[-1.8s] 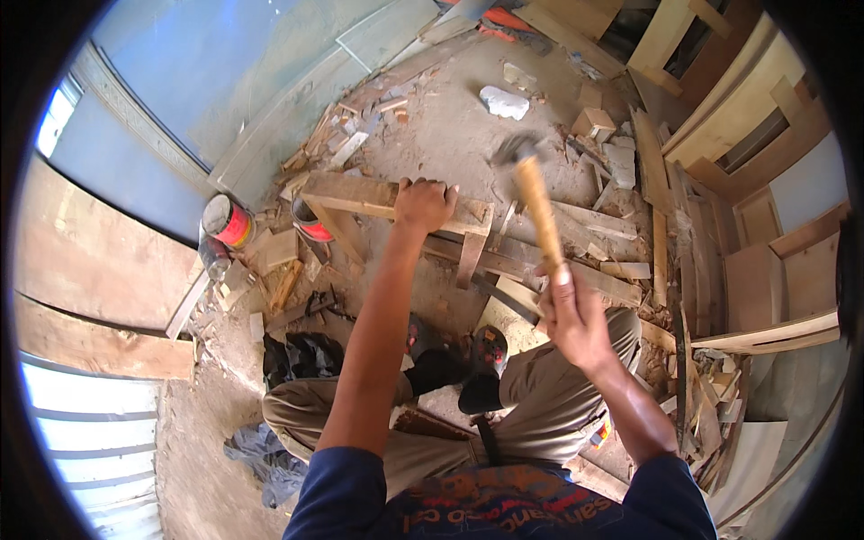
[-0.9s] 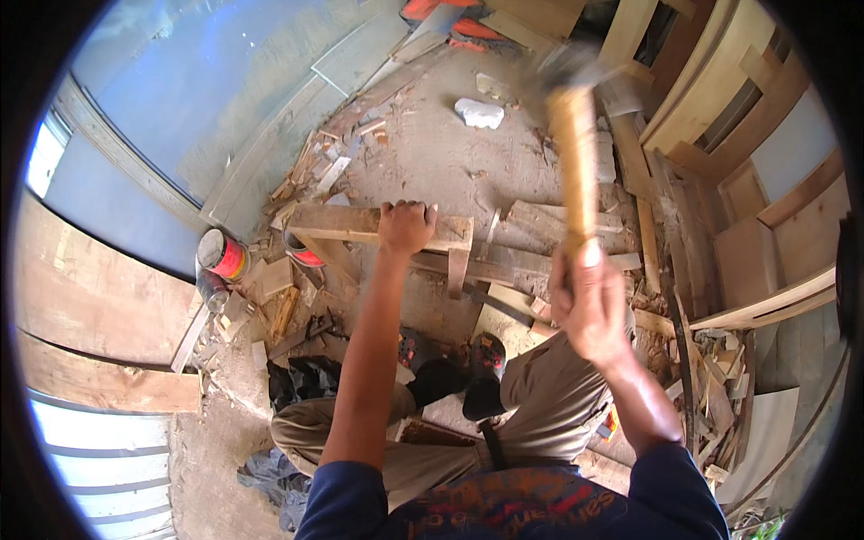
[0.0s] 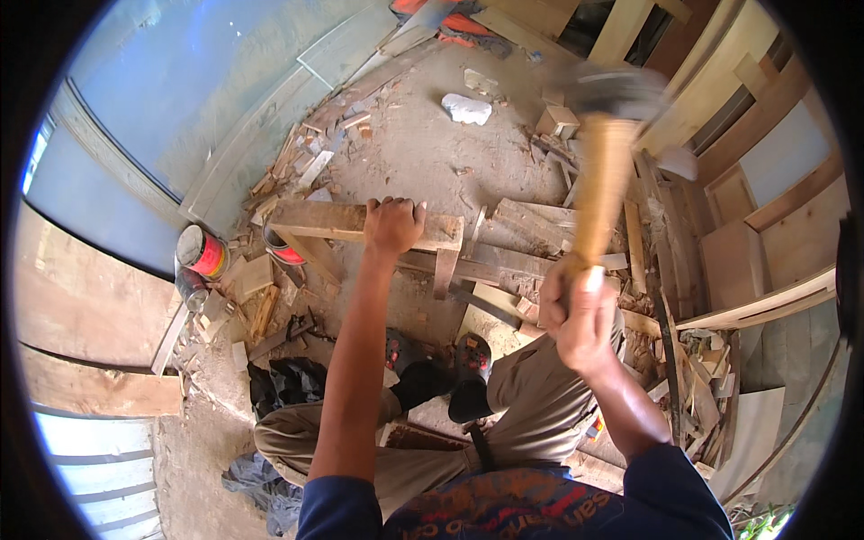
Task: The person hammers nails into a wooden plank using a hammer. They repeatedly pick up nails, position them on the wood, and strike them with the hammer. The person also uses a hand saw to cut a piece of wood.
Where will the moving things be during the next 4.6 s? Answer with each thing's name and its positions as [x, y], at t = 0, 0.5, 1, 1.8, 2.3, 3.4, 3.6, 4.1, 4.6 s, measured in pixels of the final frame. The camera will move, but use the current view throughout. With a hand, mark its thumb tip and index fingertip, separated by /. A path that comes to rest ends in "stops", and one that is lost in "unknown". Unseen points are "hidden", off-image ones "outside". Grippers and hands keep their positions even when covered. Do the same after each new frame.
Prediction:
claw hammer with wooden handle: [602, 189] [563, 271] [498, 259] [508, 187] [476, 187] [489, 178] [488, 180] [485, 181] [477, 183]
U-shaped wooden frame: [365, 224] [377, 218] [372, 221] [367, 227] [375, 226] [394, 205] [390, 207] [386, 207] [373, 217]
left hand: [423, 207]/[409, 218] [428, 202]/[415, 212] [425, 203]/[412, 213] [420, 208]/[418, 209] [282, 371]/[287, 371] [316, 376]/[318, 375] [314, 379]/[314, 378] [295, 378]/[289, 373] [310, 342]/[315, 335]
right hand: [579, 285]/[548, 297] [535, 297]/[521, 314] [526, 287]/[532, 321] [476, 236]/[496, 238] [466, 213]/[470, 227] [483, 197]/[484, 210] [483, 200]/[484, 213] [474, 198]/[474, 210] [463, 204]/[465, 215]

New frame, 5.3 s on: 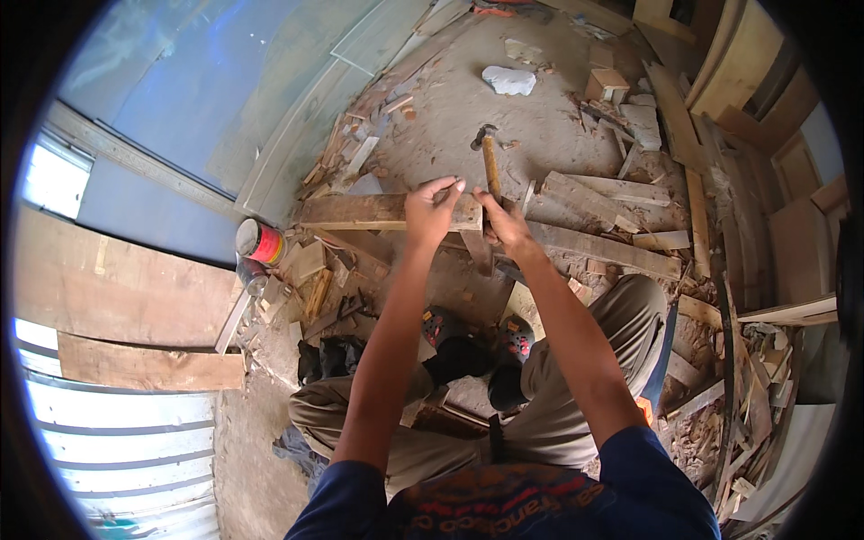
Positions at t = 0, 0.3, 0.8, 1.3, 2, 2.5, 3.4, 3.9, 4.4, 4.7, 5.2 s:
claw hammer with wooden handle: [491, 173] [529, 197] [543, 232] [500, 204] [501, 187] [490, 210] [512, 213] [514, 195] [512, 208] [534, 139] [537, 115]
small metal nail: [450, 190] [460, 190] [465, 187] [477, 190] [477, 193] [479, 191] hidden hidden hidden hidden hidden
left hand: [461, 181]/[455, 179] [467, 185]/[460, 181] [475, 184]/[469, 179] [479, 193]/[474, 185] [480, 193]/[475, 186] [480, 195]/[476, 187] [496, 231]/[479, 189] [492, 227]/[480, 186] [472, 235]/[456, 181] [467, 236]/[448, 190] [468, 236]/[451, 188]
right hand: [483, 186]/[480, 209] [528, 204]/[506, 226] [548, 255]/[527, 277] [513, 253]/[506, 276] [513, 243]/[512, 265] [510, 251]/[523, 262] [527, 262]/[539, 254] [529, 252]/[540, 247] [530, 251]/[544, 250] [533, 225]/[545, 226] [530, 214]/[547, 215]

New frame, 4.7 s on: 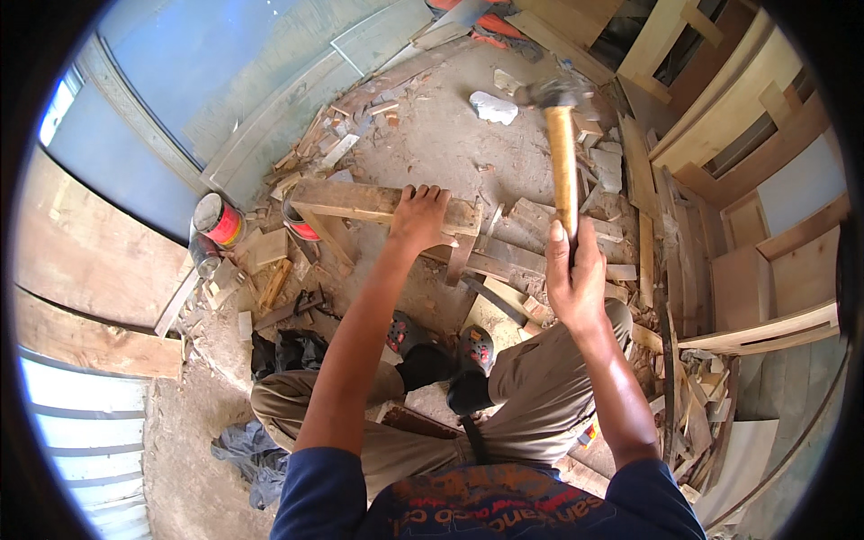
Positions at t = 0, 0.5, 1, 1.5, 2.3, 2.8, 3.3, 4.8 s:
claw hammer with wooden handle: [563, 165] [575, 147] [630, 153] [646, 158] [574, 208] [555, 205] [543, 224] [535, 239]
left hand: [454, 241]/[444, 195] [453, 242]/[446, 194] [456, 241]/[449, 195] [456, 244]/[449, 196] [452, 240]/[445, 193] [454, 244]/[447, 197] [455, 245]/[449, 199] [435, 219]/[441, 179]
right hand: [550, 235]/[556, 237] [553, 224]/[563, 228] [570, 218]/[570, 214] [575, 211]/[574, 209] [575, 247]/[571, 271] [569, 246]/[559, 268] [555, 269]/[547, 293] [522, 287]/[529, 295]

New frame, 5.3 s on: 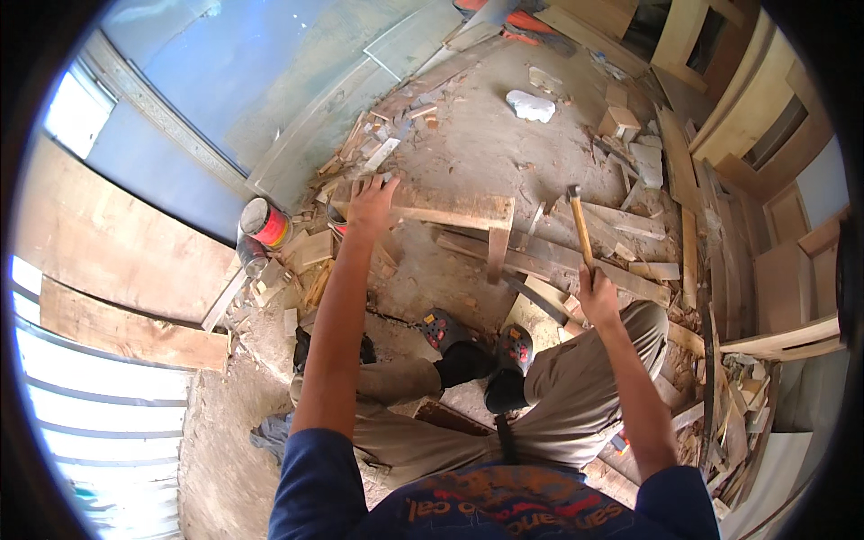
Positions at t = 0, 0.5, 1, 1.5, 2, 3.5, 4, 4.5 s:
claw hammer with wooden handle: [582, 232] hidden hidden hidden hidden hidden [549, 313] [549, 313]
U-shaped wooden frame: [423, 205] [416, 205] [378, 126] [416, 158] [403, 192] [413, 239] [442, 230] [425, 234]
short wooden plank: hidden hidden hidden hidden hidden hidden [627, 353] [620, 333]
left hand: [398, 223]/[398, 178] [382, 227]/[375, 190] [311, 187]/[265, 125] [380, 276]/[365, 262] [354, 272]/[339, 260] [427, 317]/[426, 306] [467, 192]/[460, 174] [461, 212]/[451, 203]
right hand: [580, 267]/[586, 278] [549, 270]/[587, 241] [505, 204]/[528, 174] [528, 239]/[542, 213] [488, 238]/[508, 230] [501, 308]/[512, 291] [576, 306]/[589, 303] [607, 352]/[616, 351]

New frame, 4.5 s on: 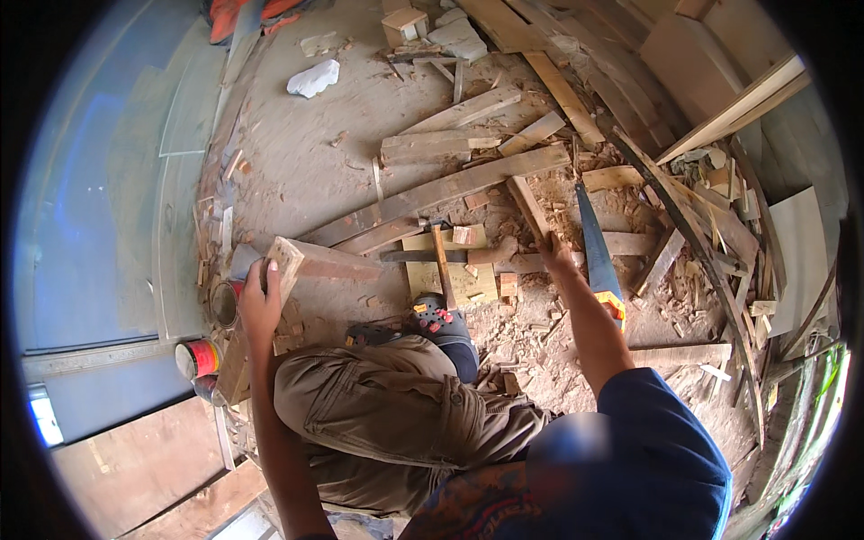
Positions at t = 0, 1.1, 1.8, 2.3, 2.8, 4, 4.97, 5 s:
claw hammer with wooden handle: [443, 265] hidden hidden hidden hidden hidden [451, 242] [442, 244]
U-shaped wooden frame: [263, 308] [250, 331] [222, 371] [181, 409] [195, 419] [186, 402] [191, 391] [191, 391]
left hand: [272, 266]/[265, 260] [225, 315]/[219, 305] [262, 463]/[265, 454] [269, 460]/[273, 451] [275, 462]/[279, 453] [268, 449]/[272, 443] [285, 417]/[282, 412] [286, 409]/[284, 404]
right hand: [538, 246]/[547, 236] [329, 271]/[318, 217] [264, 328]/[233, 294] [209, 379]/[184, 346] [218, 401]/[194, 375] [217, 353]/[191, 316] [421, 305]/[441, 282] [419, 299]/[438, 279]

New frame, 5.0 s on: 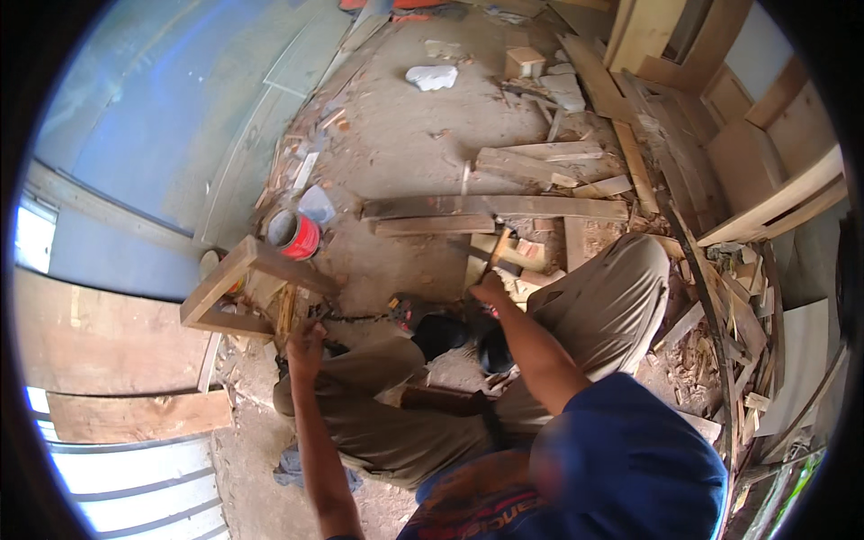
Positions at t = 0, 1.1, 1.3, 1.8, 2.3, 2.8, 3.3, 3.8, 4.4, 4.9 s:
claw hammer with wooden handle: [497, 251] [523, 205] [573, 167] [594, 288] stops
short wooden plank: [575, 247] [575, 247] [575, 247] [575, 247] [585, 267] [574, 268] [571, 256] [571, 256] [571, 256] [566, 269]
machete with wooden handle: hidden [524, 256] [524, 256] [524, 256] [524, 256] [524, 256] [524, 256] [495, 247] [544, 254] [594, 289]
left hand: [311, 333]/[310, 328] [479, 152]/[475, 146] [461, 160]/[460, 150] [483, 191]/[485, 177] [456, 196]/[459, 184] [454, 205]/[460, 191] [437, 215]/[444, 199] [379, 171]/[381, 160] [417, 199]/[416, 191] [440, 217]/[445, 211]
right hand: [461, 291]/[481, 282] [527, 188]/[526, 191] [569, 167]/[564, 166] [587, 308]/[594, 302] [563, 320]/[578, 311] [555, 294]/[576, 283] [522, 286]/[525, 275] [513, 294]/[522, 273] [551, 307]/[566, 294] [553, 305]/[571, 307]

